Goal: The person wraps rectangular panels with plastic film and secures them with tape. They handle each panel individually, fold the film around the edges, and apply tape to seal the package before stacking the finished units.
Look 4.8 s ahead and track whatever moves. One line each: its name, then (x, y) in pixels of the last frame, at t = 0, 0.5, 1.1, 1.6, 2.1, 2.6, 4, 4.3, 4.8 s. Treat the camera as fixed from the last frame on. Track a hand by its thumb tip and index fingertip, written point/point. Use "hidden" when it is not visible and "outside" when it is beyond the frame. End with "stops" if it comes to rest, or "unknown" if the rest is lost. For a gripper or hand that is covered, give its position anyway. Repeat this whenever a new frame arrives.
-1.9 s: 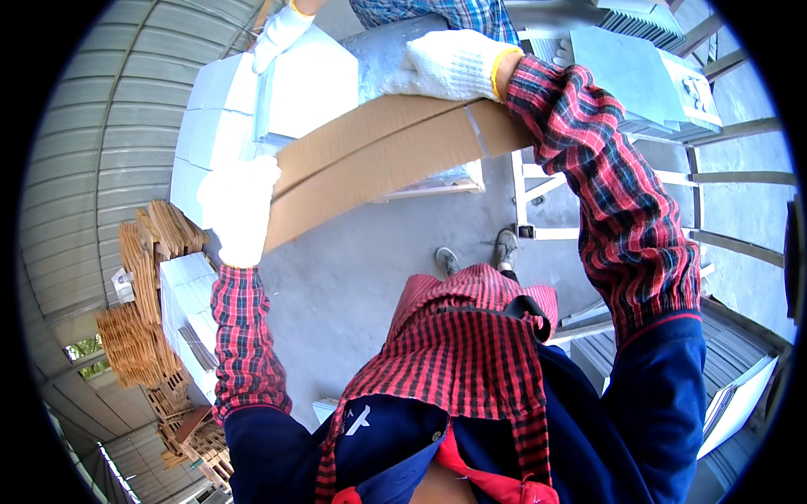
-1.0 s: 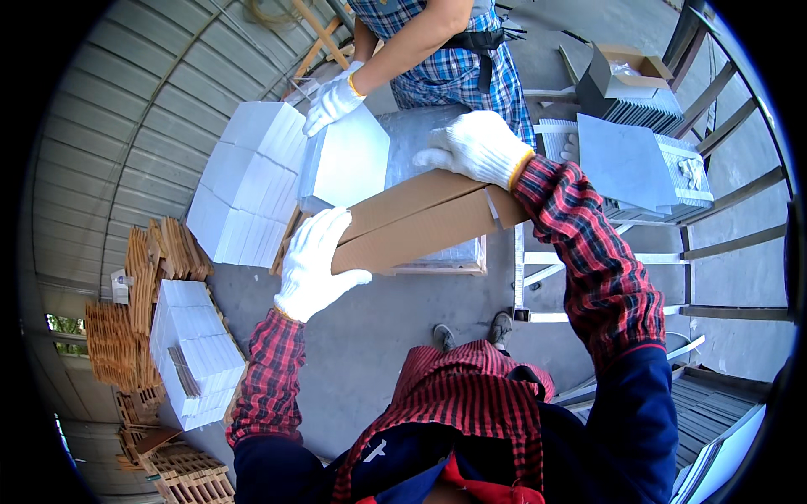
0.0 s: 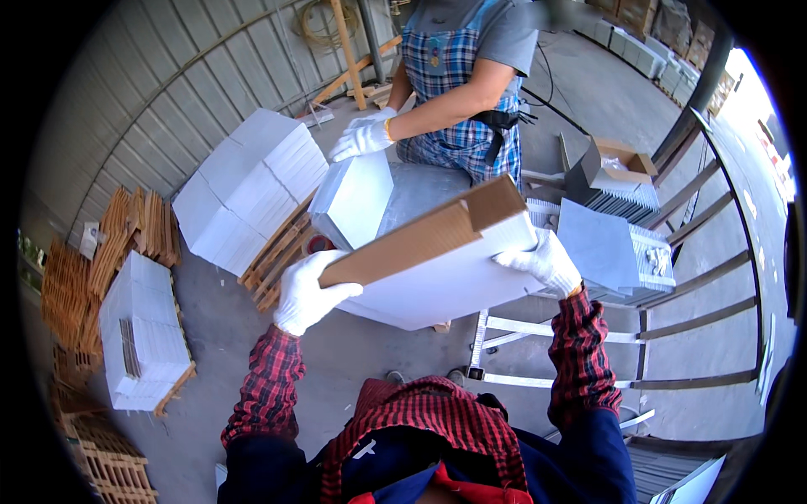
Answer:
white cardboard box: (431, 262) (434, 260) (402, 245) (415, 284) (497, 307) (529, 318) (414, 243) (413, 252) (409, 176)
left hand: (358, 287)/(343, 253) (359, 286)/(362, 275) (336, 281)/(353, 271) (383, 313)/(392, 304) (488, 350)/(498, 331) (480, 348)/(491, 322) (363, 129)/(377, 141) (385, 136)/(397, 144) (387, 124)/(395, 132)
right hand: (499, 261)/(500, 233) (461, 250)/(471, 225) (412, 225)/(415, 184) (392, 259)/(399, 232) (514, 369)/(512, 349) (484, 414)/(489, 407) (341, 317)/(356, 312) (333, 293)/(346, 291) (330, 251)/(349, 255)

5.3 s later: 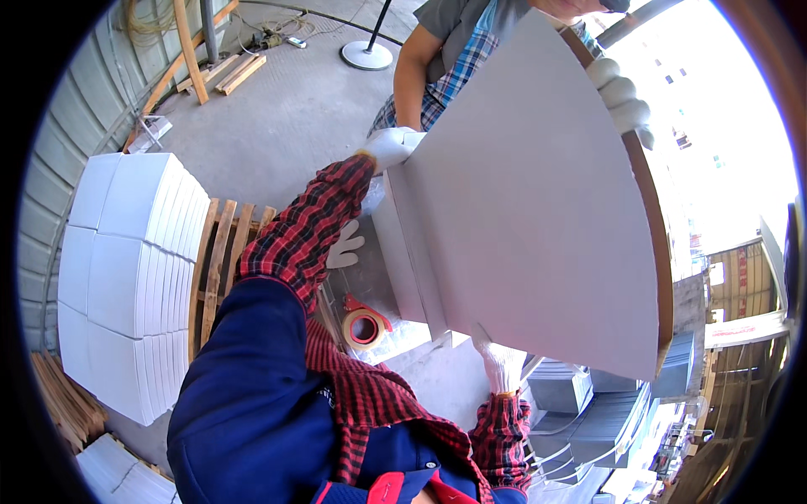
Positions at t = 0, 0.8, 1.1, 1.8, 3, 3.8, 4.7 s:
white cardboard box: (530, 214) (512, 243) (502, 242) (430, 252) (434, 255) (422, 263) (424, 231)
left hand: (421, 148)/(422, 139) (566, 112)/(559, 107) (558, 119)/(549, 110) (447, 180)/(449, 179) (435, 179)/(404, 142) (410, 175)/(402, 160) (486, 281)/(482, 276)
right hand: (475, 322)/(483, 318) (453, 317)/(461, 313) (451, 317)/(455, 316) (481, 278)/(488, 262) (471, 304)/(470, 290) (455, 305)/(472, 279) (365, 326)/(376, 314)

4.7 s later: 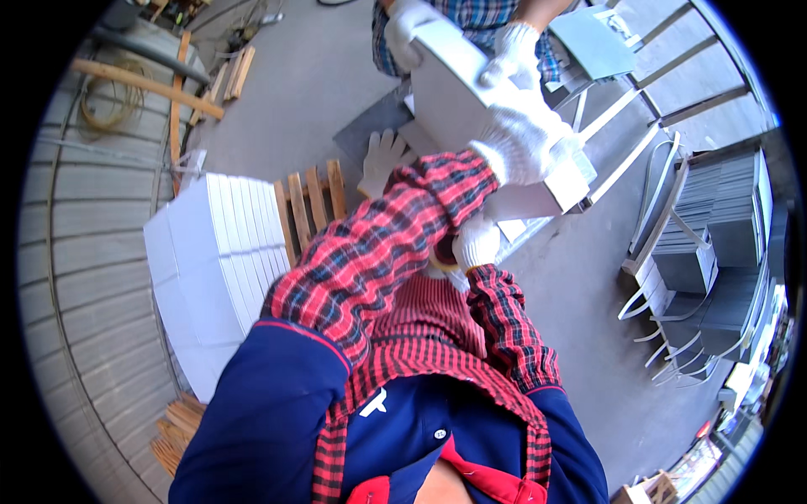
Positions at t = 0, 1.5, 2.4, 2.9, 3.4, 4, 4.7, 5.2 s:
white cardboard box: (469, 113) (465, 123) (465, 123) (465, 123) (465, 123) (483, 153) (469, 124) (476, 131)
red tape dispenser: (446, 252) (642, 293) (491, 99) (472, 90) (571, 201) (604, 300) (548, 324) (451, 273)
left hand: (560, 146)/(553, 140) (625, 218)/(619, 238) (397, 22)/(398, 26) (399, 72)/(394, 72) (470, 114)/(513, 58) (476, 159)/(519, 103) (551, 198)/(570, 181) (539, 207)/(555, 198)
right hand: (458, 240)/(465, 223) (631, 279)/(667, 249) (540, 160)/(536, 99) (523, 154)/(521, 99) (585, 251)/(583, 192) (592, 326)/(599, 288) (544, 325)/(538, 316) (448, 262)/(445, 242)

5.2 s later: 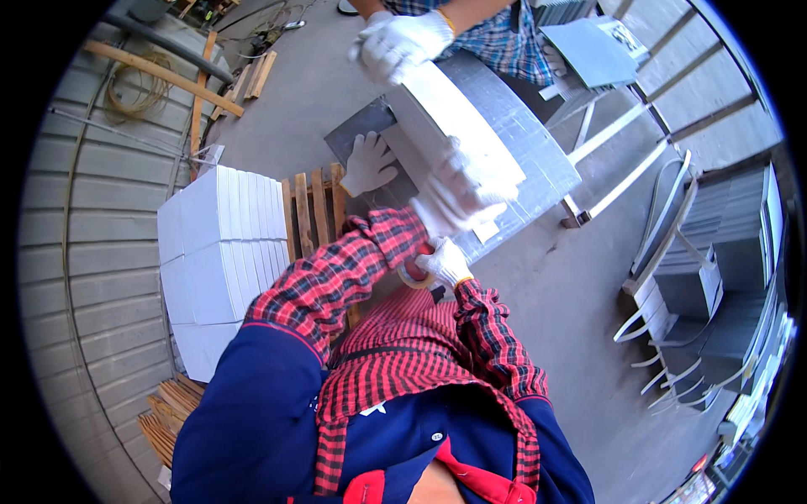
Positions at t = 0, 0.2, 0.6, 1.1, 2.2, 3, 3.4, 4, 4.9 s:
white cardboard box: (448, 132) (443, 136) (451, 144) (465, 149) (450, 128) (490, 140) (451, 141) (433, 145) (482, 99)
stack of grey rectangular panels: hidden hidden hidden hidden hidden hidden (399, 157) (443, 127) hidden
red tape dispenser: (417, 268) (427, 275) (421, 249) stops
left hand: (498, 204)/(509, 193) (498, 209)/(514, 205) (507, 214)/(512, 204) (505, 219)/(497, 211) (456, 207)/(487, 193) (460, 206)/(469, 192) (484, 200)/(469, 196) (529, 201)/(495, 197) (544, 138)/(532, 115)
right hand: (421, 260)/(423, 242) (434, 249)/(426, 216) (552, 190)/(544, 203) (511, 195)/(511, 180) (484, 163)/(484, 95) (570, 128)/(553, 99) (536, 142)/(522, 148) (525, 169)/(509, 169) (591, 171)/(533, 116)

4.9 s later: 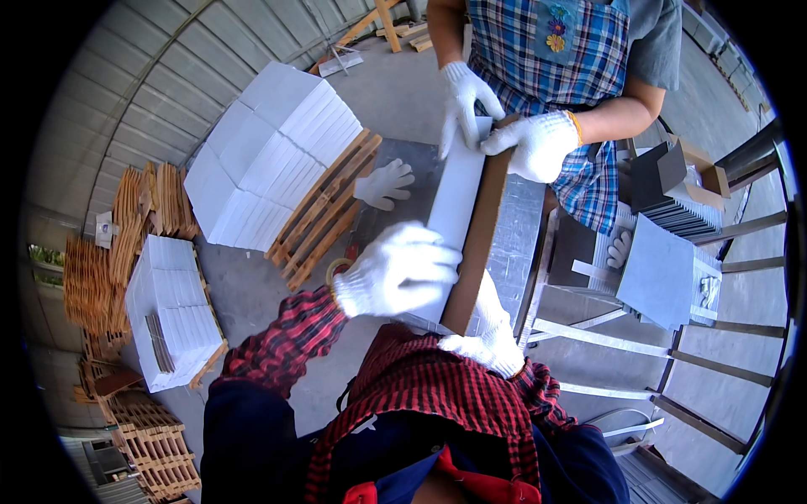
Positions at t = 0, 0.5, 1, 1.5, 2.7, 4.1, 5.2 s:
white cardboard box: (469, 220) (474, 230) (490, 239) (479, 254) (477, 220) stops
red tape dispenser: (340, 268) (340, 268) (340, 268) (340, 268) (385, 326) (303, 254) (377, 177)
left hand: (437, 292)/(452, 269) (460, 234)/(452, 199) (441, 259)/(454, 252) (450, 265)/(475, 268) (443, 267)/(476, 277) (386, 220)/(400, 264) (495, 131)/(501, 136)
right hand: (440, 347)/(467, 270) (406, 327)/(462, 274) (432, 307)/(458, 284) (389, 319)/(384, 301) (386, 335)/(394, 325) (368, 337)/(388, 316) (416, 231)/(445, 211)

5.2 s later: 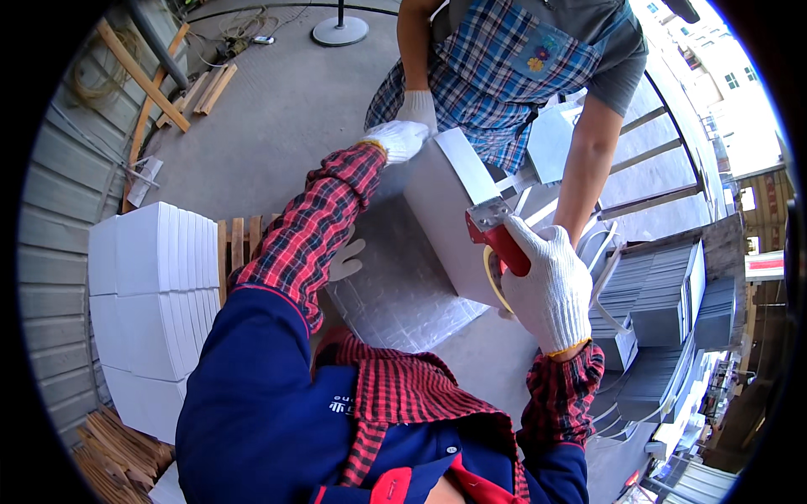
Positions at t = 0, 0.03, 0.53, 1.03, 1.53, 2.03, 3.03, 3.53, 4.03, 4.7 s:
white cardboard box: (456, 212) (456, 212) (456, 212) (456, 212) (466, 238) (467, 224) (478, 224) (423, 255) (374, 263) (390, 273)
red tape dispenser: (501, 246) (499, 246) (494, 250) (530, 309) (553, 374) (511, 330) (509, 278) stops
left hand: (424, 134)/(419, 135) (424, 134)/(421, 135) (417, 146)/(417, 132) (449, 185)/(491, 156) (463, 238)/(515, 217) (518, 296)/(537, 281) (544, 286)/(539, 275) (471, 311)/(438, 268) (373, 324)/(346, 316) (368, 337)/(356, 328)
right hand: (505, 261)/(515, 229) (504, 263)/(515, 230) (502, 266)/(513, 236) (529, 318)/(543, 284) (549, 387)/(561, 360) (506, 332)/(513, 318) (508, 285)/(511, 265) (511, 274)/(516, 253) (439, 253)/(441, 264) (447, 259)/(452, 262)

